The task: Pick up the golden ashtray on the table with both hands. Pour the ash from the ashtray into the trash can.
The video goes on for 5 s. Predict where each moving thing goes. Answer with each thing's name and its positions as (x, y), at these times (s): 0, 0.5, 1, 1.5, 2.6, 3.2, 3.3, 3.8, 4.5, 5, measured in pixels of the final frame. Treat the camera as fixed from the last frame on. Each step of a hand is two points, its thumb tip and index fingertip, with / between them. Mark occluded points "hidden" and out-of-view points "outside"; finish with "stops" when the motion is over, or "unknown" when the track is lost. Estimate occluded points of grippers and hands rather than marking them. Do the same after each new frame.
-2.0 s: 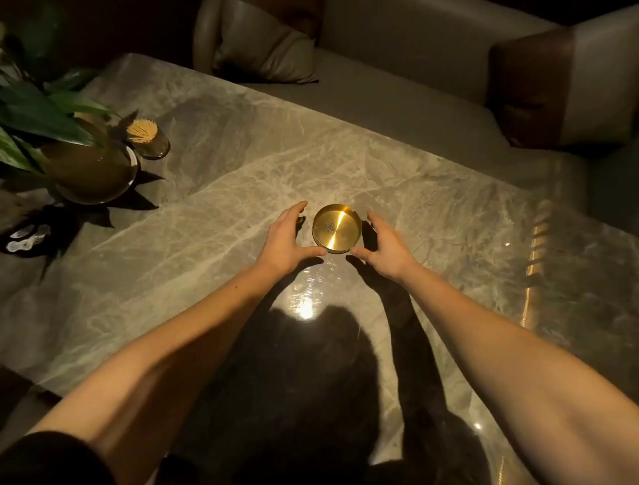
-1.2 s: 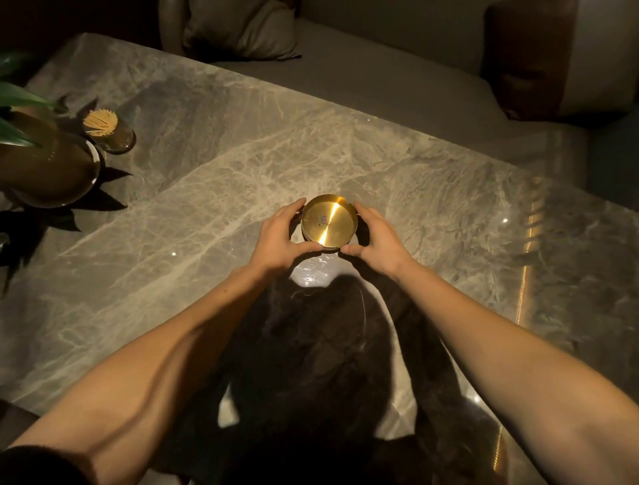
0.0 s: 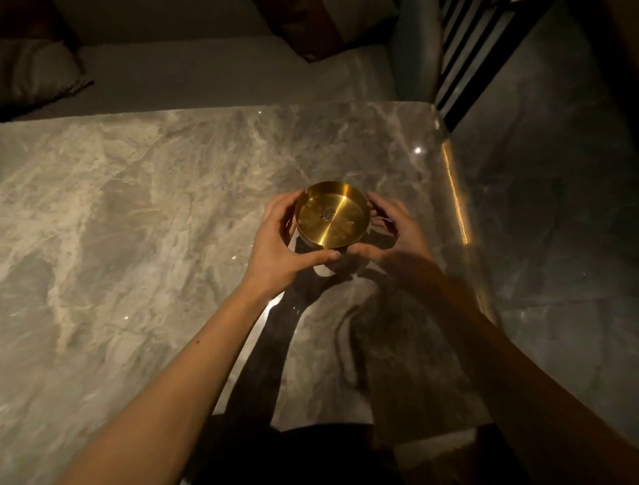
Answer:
golden ashtray: (332, 215) (321, 199) (344, 197) (536, 207) (467, 278) (445, 277) (444, 278) (436, 277) (440, 275) (444, 275)
left hand: (339, 256)/(307, 196) (317, 244)/(293, 183) (344, 240)/(316, 178) (537, 244)/(500, 194) (474, 282)/(458, 276) (443, 276)/(435, 279) (441, 276)/(433, 279) (429, 273)/(426, 279) (448, 289)/(425, 265) (450, 290)/(428, 264)
right hand: (348, 251)/(364, 195) (343, 235)/(357, 180) (359, 229)/(378, 180) (562, 231)/(563, 192) (475, 283)/(468, 278) (451, 278)/(449, 277) (450, 278)/(447, 278) (445, 280)/(440, 277) (448, 277)/(444, 271) (452, 274)/(446, 269)

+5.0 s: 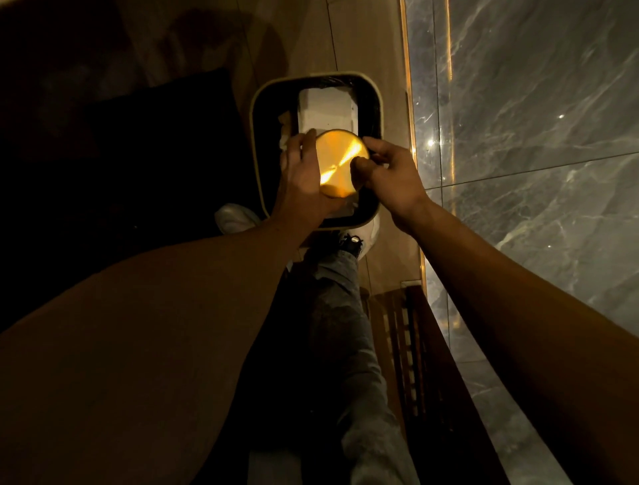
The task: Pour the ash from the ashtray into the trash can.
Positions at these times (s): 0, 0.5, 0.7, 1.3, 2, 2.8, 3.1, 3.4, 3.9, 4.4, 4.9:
golden ashtray: (339, 163) (341, 161) (340, 161) (322, 164) (324, 161) (323, 172) (326, 167) (326, 164) (329, 171) (358, 170) (403, 157)
left hand: (354, 200)/(313, 134) (350, 197)/(317, 133) (353, 197)/(317, 134) (350, 201)/(323, 150) (353, 195)/(325, 147) (354, 204)/(324, 157) (348, 201)/(322, 151) (351, 198)/(323, 149) (357, 211)/(320, 153) (372, 183)/(344, 176) (371, 104)/(374, 131)
right hand: (360, 161)/(356, 143) (350, 161)/(348, 146) (354, 168)/(358, 137) (339, 178)/(326, 138) (339, 165)/(334, 119) (339, 177)/(331, 134) (337, 177)/(331, 137) (335, 181)/(328, 142) (347, 170)/(346, 136) (385, 145)/(372, 137) (465, 134)/(450, 118)

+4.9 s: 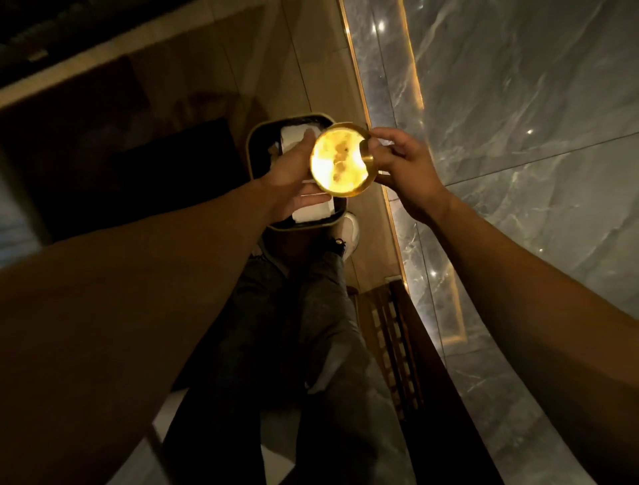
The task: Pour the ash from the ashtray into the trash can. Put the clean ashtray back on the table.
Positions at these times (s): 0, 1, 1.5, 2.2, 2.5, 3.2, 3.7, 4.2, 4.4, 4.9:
golden ashtray: (342, 160) outside outside outside outside outside outside outside outside outside
left hand: (316, 131)/(324, 147) outside outside outside outside outside outside outside outside outside
right hand: (373, 143)/(367, 135) outside outside outside outside outside outside outside outside outside

